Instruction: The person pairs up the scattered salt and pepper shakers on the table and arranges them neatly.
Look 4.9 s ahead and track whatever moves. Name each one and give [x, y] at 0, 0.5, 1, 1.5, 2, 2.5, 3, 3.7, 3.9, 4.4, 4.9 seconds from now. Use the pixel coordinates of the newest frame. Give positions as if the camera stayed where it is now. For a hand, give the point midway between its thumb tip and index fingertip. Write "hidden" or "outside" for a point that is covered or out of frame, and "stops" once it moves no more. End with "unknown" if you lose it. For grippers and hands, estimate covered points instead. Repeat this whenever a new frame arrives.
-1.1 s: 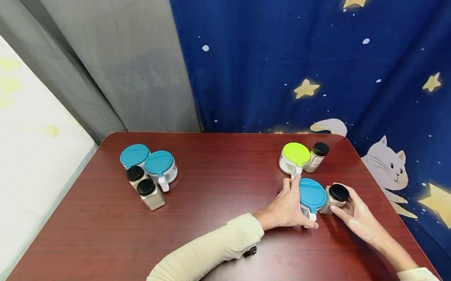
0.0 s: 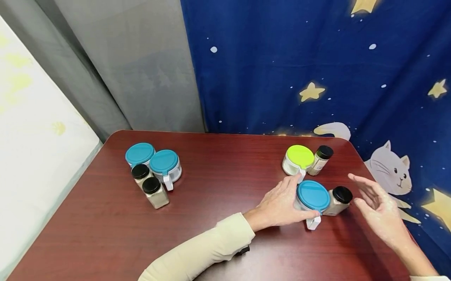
left hand: [308, 192] [294, 187] [283, 195] [272, 202] [250, 210] [210, 210] [170, 197] [123, 173] [120, 173] [132, 171] [133, 173]
right hand: [351, 189] [349, 189] [329, 203] [312, 211] [284, 216] [252, 216] [236, 220] [199, 213] [192, 212] [154, 193] [151, 195]

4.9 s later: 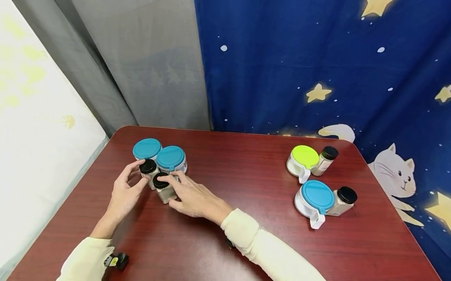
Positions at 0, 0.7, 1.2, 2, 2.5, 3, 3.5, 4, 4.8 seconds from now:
square shaker with black cap: [165, 188] [177, 191] [187, 192] [192, 188] [197, 184] [201, 179] [202, 178] stops
blue-lidded seasoning pot with handle: [172, 162] [172, 162] [172, 162] [172, 162] [173, 162] [178, 167] [178, 172] [178, 176] [181, 182]
left hand: [141, 168] [136, 172] [135, 174] [166, 162] [171, 162] [177, 170] [177, 171] [174, 168] [174, 188]
right hand: [158, 190] [170, 191] [177, 190] [184, 187] [189, 182] [194, 177] [195, 176] stops

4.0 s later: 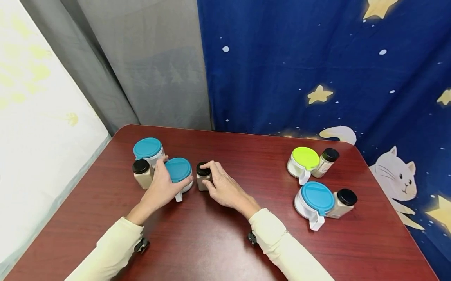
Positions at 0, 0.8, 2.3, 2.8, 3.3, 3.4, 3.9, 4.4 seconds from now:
square shaker with black cap: [204, 176] [205, 176] [205, 179] [208, 179] [215, 177] [216, 177] [219, 174] [226, 172]
blue-lidded seasoning pot with handle: [178, 175] [182, 181] [182, 183] [185, 183] [191, 181] [192, 181] [196, 176] [202, 173]
left hand: [174, 167] [175, 186] [179, 185] [183, 185] [189, 183] [189, 183] [191, 178] [197, 175]
right hand: [198, 174] [198, 175] [198, 177] [202, 177] [208, 176] [209, 176] [213, 172] [219, 170]

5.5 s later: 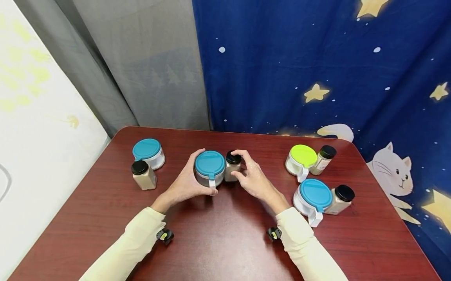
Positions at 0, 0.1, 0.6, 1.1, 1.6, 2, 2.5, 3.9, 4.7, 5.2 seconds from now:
square shaker with black cap: [233, 166] [234, 166] [239, 164] [246, 161] [251, 158] [255, 157] [257, 158] [267, 155] stops
blue-lidded seasoning pot with handle: [210, 169] [211, 168] [217, 166] [223, 162] [229, 157] [234, 157] [237, 156] [248, 154] stops
left hand: [206, 169] [207, 169] [212, 166] [220, 163] [224, 159] [229, 159] [233, 158] [244, 156] [246, 156] [245, 151]
right hand: [228, 164] [228, 163] [234, 160] [241, 157] [246, 154] [250, 154] [253, 154] [265, 153] [265, 152] [270, 146]

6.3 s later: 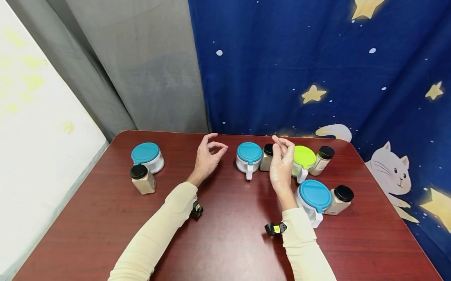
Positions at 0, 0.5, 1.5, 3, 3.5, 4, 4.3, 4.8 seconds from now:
left hand: [218, 141] [214, 154] [205, 162] [141, 141] [122, 145] [129, 148] [134, 148] [137, 154]
right hand: [273, 143] [248, 154] [218, 166] [172, 174] [146, 178] [136, 180] [135, 181] [139, 183]

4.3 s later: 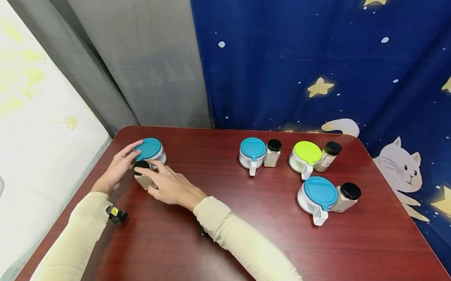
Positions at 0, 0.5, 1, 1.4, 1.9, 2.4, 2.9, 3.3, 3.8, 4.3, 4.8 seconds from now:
square shaker with black cap: [146, 176] [149, 177] [156, 179] [162, 174] [166, 172] [168, 170] [172, 169] [173, 168] [176, 167] stops
left hand: [135, 144] [138, 150] [139, 150] [139, 150] [138, 150] [140, 152] [139, 160] [142, 159] stops
right hand: [137, 178] [140, 180] [147, 178] [154, 173] [158, 170] [160, 168] [163, 167] [167, 167] [170, 164] stops

